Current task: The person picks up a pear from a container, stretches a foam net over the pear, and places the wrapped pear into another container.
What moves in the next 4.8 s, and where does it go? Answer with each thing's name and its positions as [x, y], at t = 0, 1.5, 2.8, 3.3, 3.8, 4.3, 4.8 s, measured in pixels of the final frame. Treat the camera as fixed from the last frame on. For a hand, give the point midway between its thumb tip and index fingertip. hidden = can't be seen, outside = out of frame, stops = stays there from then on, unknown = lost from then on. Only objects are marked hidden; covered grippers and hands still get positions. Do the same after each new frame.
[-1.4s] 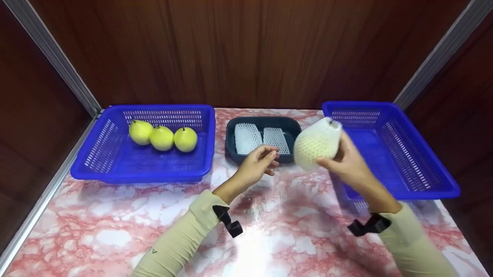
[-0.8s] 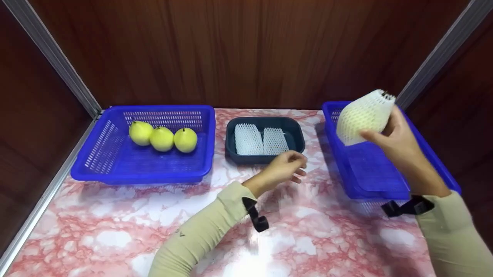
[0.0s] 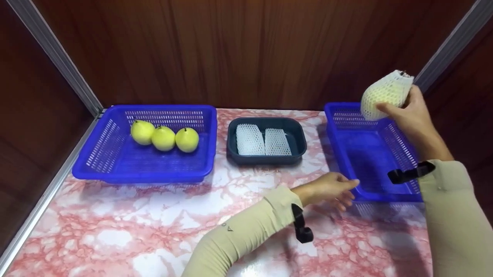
pear wrapped in white foam net: [384, 96] [353, 133] [350, 132] stops
left hand: [358, 182] [359, 187] [359, 187] [358, 187] [359, 187] [358, 187] [342, 174]
right hand: [389, 93] [355, 133] [352, 134] [357, 134] [359, 126] [361, 116] [364, 110]

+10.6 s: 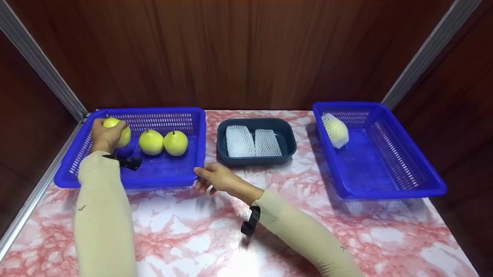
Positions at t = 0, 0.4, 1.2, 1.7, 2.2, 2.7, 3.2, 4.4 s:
yellow pear: [116, 132] [115, 125] [119, 128] [124, 133] [138, 146] [153, 156] [189, 167] [239, 183]
left hand: [123, 120] [124, 112] [129, 114] [135, 119] [148, 131] [165, 142] [195, 155] [248, 174]
right hand: [199, 172] [199, 173] [199, 172] [210, 163] [228, 156] [241, 152] [245, 151] [246, 176]

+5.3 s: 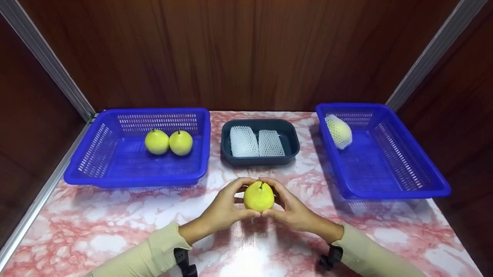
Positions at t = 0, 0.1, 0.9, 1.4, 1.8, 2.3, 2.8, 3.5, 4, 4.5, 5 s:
yellow pear: [259, 198] [260, 198] [262, 195] [263, 191] stops
left hand: [263, 194] [264, 195] [265, 193] [266, 188] [268, 184] [269, 184] [270, 184] [260, 173] [238, 161] [236, 155] [236, 155]
right hand: [264, 192] [265, 193] [266, 193] [266, 188] [268, 184] [268, 184] [267, 184] [271, 182] [281, 155] [276, 138] [270, 131]

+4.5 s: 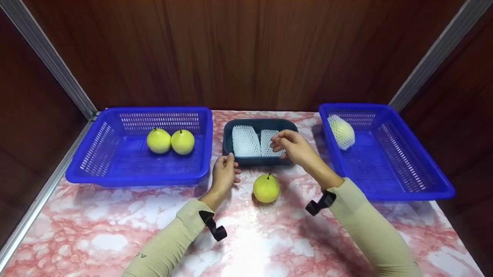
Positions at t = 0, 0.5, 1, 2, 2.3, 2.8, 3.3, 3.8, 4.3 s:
white foam net sleeve: [246, 141] [246, 141] [246, 141] [245, 140] [248, 138] [250, 135] [254, 137] [260, 145] [271, 151]
right hand: [279, 138] [272, 131] [265, 140] [260, 149] [262, 145] [263, 141] [270, 142] [280, 152] [292, 160]

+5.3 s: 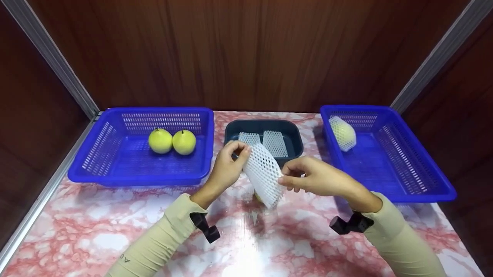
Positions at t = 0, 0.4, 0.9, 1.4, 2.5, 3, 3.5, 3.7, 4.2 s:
white foam net sleeve: [263, 174] [263, 172] [266, 174] [257, 160] [274, 174] [273, 179] [272, 181] [273, 180] [267, 177]
right hand: [286, 182] [292, 152] [275, 145] [282, 148] [284, 164] [283, 169] [282, 174] [282, 173] [281, 183]

